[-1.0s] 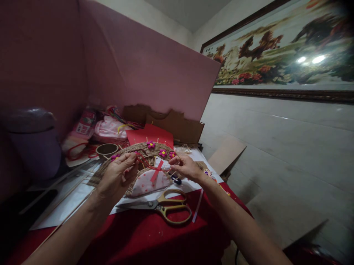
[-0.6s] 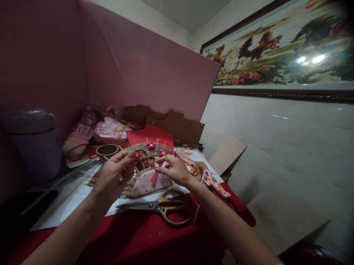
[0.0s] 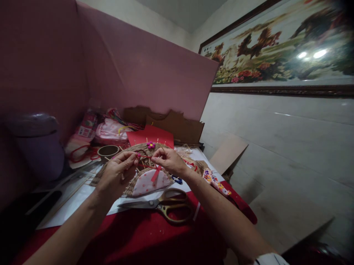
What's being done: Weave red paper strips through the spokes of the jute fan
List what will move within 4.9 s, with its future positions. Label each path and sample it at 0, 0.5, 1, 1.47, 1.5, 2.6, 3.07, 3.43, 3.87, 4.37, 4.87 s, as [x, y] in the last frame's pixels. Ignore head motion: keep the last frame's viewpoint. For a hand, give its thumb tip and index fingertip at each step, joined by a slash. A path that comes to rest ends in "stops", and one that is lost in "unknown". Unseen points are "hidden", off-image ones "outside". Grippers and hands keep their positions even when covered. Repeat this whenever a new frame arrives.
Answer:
long thin red strip: [145, 158] [150, 161] [152, 161] [162, 154] [162, 154] [159, 187] [159, 201] [162, 206] [164, 209] [168, 204] [162, 188]
short wooden stick: hidden hidden hidden [191, 152] [191, 152] [175, 196] [174, 209] [180, 206] [185, 205] [191, 204] [176, 199]
left hand: [139, 157]/[136, 158] [139, 157]/[138, 153] [148, 150]/[145, 147] [150, 147]/[148, 142] [151, 148]/[149, 143] [143, 173]/[150, 177] [152, 185]/[153, 186] [154, 190]/[157, 188] [153, 190]/[155, 190] [154, 189]/[155, 190] [151, 179]/[154, 183]
right hand: [151, 159]/[154, 161] [164, 166]/[161, 165] [155, 173]/[156, 172] [177, 162]/[178, 166] [178, 162]/[179, 166] [173, 197]/[172, 200] [172, 209]/[171, 209] [174, 212]/[173, 214] [175, 218]/[175, 223] [179, 196]/[172, 207] [176, 199]/[174, 196]

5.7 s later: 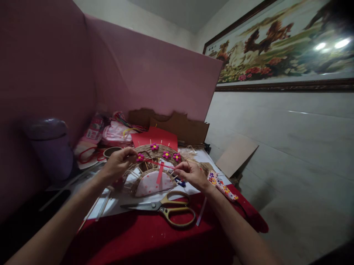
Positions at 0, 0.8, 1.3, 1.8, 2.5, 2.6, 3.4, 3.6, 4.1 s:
long thin red strip: [158, 163] [153, 164] [155, 173] [153, 176] [153, 174] [156, 163] [136, 171] [142, 170] [148, 169]
short wooden stick: hidden [177, 175] [175, 182] [173, 189] [177, 164] [182, 161] [167, 163] [162, 164] [177, 165]
left hand: [139, 158]/[138, 159] [133, 155]/[132, 159] [131, 155]/[134, 155] [132, 157]/[128, 160] [136, 158]/[136, 162] [134, 157]/[132, 161] [130, 156]/[128, 158] [128, 155]/[124, 157] [126, 154]/[126, 151]
right hand: [174, 170]/[176, 172] [171, 175]/[172, 180] [171, 182]/[170, 186] [173, 189]/[171, 190] [175, 161]/[171, 160] [179, 160]/[176, 159] [138, 181]/[141, 182] [146, 179]/[152, 182] [160, 174]/[164, 178]

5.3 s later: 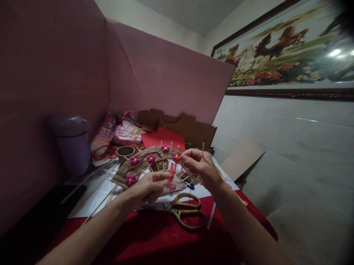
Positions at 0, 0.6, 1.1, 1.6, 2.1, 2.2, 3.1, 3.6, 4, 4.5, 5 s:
long thin red strip: [176, 166] [176, 164] [176, 164] [178, 166] [179, 167] [179, 167] [179, 170] [177, 164] [187, 166] [186, 164] [179, 171]
short wooden stick: [203, 149] [210, 154] [213, 154] [212, 158] [214, 158] [215, 158] [207, 166] [204, 161] [209, 156] [210, 154] [204, 166]
left hand: [170, 183]/[174, 179] [164, 175]/[162, 175] [164, 171]/[159, 176] [162, 169]/[158, 174] [159, 165]/[156, 170] [159, 166]/[156, 170] [151, 172]/[149, 173] [155, 167]/[152, 170] [165, 187]/[164, 191] [164, 183]/[159, 186] [150, 171]/[146, 170]
right hand: [181, 156]/[181, 161] [190, 157]/[191, 161] [193, 158]/[194, 162] [194, 162]/[196, 166] [197, 159]/[193, 159] [199, 158]/[194, 158] [197, 167]/[196, 172] [199, 159]/[199, 164] [203, 153]/[204, 160] [204, 153]/[204, 159] [196, 165]/[195, 171]

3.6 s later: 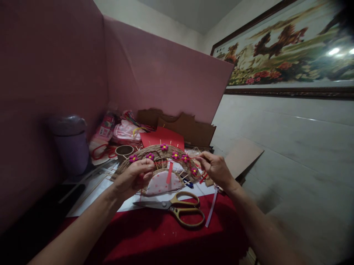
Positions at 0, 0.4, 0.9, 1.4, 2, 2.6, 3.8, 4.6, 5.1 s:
long thin red strip: [176, 163] [185, 165] [184, 162] [178, 170] [187, 158] [190, 159] [184, 159] [184, 157] [182, 151]
short wooden stick: [202, 160] [207, 155] [209, 153] [203, 164] [220, 151] [231, 144] [207, 157] [204, 156] [212, 152]
left hand: [154, 166]/[151, 169] [163, 185]/[162, 189] [162, 182]/[158, 185] [148, 169]/[145, 169] [159, 175]/[160, 176] [162, 185]/[157, 191] [195, 140]/[188, 147] [192, 137]/[186, 142] [169, 144]/[165, 148]
right hand: [197, 157]/[197, 163] [202, 152]/[202, 159] [202, 151]/[202, 157] [194, 163]/[194, 170] [208, 149]/[206, 155] [216, 141]/[214, 147] [189, 160]/[188, 166] [185, 160]/[184, 164] [194, 159]/[194, 162]

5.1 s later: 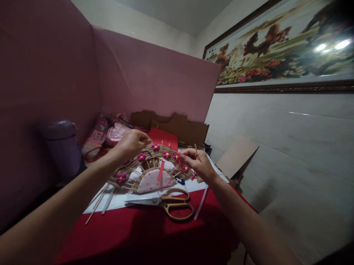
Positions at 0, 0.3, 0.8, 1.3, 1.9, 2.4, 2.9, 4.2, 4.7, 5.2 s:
long thin red strip: [169, 149] [175, 155] [174, 156] [172, 152] [173, 142] [167, 134] [165, 148] [167, 149] [167, 149] [164, 153]
short wooden stick: [196, 149] [193, 147] [193, 144] [193, 144] [198, 143] [207, 138] [200, 141] [183, 150] [186, 155] [188, 153]
short wide red paper strip: [161, 172] [161, 172] [161, 172] [161, 172] [161, 172] [161, 172] [161, 172] [162, 162] hidden hidden
left hand: [156, 144]/[153, 148] [179, 159]/[175, 163] [178, 158]/[176, 158] [176, 140]/[175, 148] [165, 128]/[166, 134] [141, 122]/[142, 123] [152, 148]/[152, 144] [170, 133]/[171, 142] [166, 135]/[166, 141] [167, 136]/[166, 143]
right hand: [179, 156]/[180, 159] [175, 154]/[177, 158] [173, 152]/[175, 155] [174, 151]/[175, 156] [181, 149]/[179, 153] [193, 143]/[193, 150] [185, 147]/[186, 154] [168, 156]/[165, 159] [175, 155]/[169, 163] [174, 157]/[169, 156]

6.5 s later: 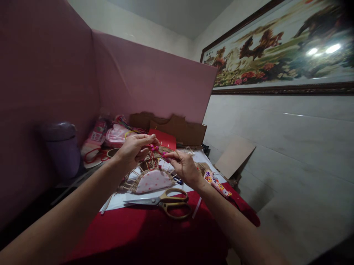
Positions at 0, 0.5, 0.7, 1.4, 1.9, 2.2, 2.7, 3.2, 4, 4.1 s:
long thin red strip: [158, 151] [159, 151] [160, 151] [163, 147] [166, 148] [166, 149] [163, 149] [164, 148] [165, 146] [170, 146]
short wooden stick: [179, 155] [183, 148] [184, 145] [197, 140] [197, 147] [192, 151] [183, 151] [186, 150] [186, 132] [189, 131]
left hand: [158, 137]/[157, 143] [156, 137]/[157, 144] [157, 137]/[157, 144] [156, 138]/[156, 145] [157, 138]/[156, 145] [157, 137]/[156, 145] [158, 136]/[157, 143] [156, 136]/[155, 143] [160, 149]/[156, 158] [159, 155]/[154, 165]
right hand: [169, 158]/[163, 158] [172, 157]/[169, 159] [173, 156]/[169, 158] [178, 152]/[176, 152] [180, 157]/[179, 156] [178, 160]/[177, 161] [171, 161]/[171, 162] [176, 160]/[176, 161] [170, 138]/[172, 146] [173, 136]/[175, 143]

